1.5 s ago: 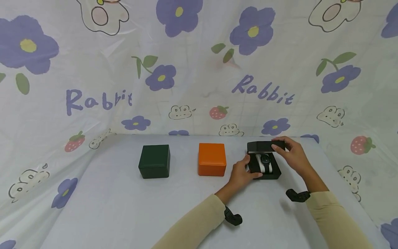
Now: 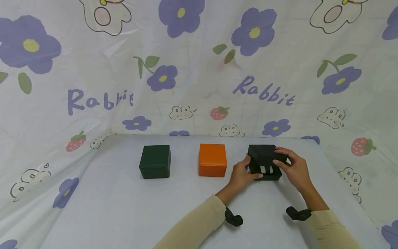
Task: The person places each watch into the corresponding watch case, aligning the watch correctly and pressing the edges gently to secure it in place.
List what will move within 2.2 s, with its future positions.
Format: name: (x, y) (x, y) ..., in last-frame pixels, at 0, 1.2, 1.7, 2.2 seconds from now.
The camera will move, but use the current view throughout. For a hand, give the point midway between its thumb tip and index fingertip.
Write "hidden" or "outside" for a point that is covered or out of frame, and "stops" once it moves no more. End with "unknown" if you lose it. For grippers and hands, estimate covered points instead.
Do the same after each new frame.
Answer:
right hand: (270, 153) (270, 157) (270, 159) (269, 161)

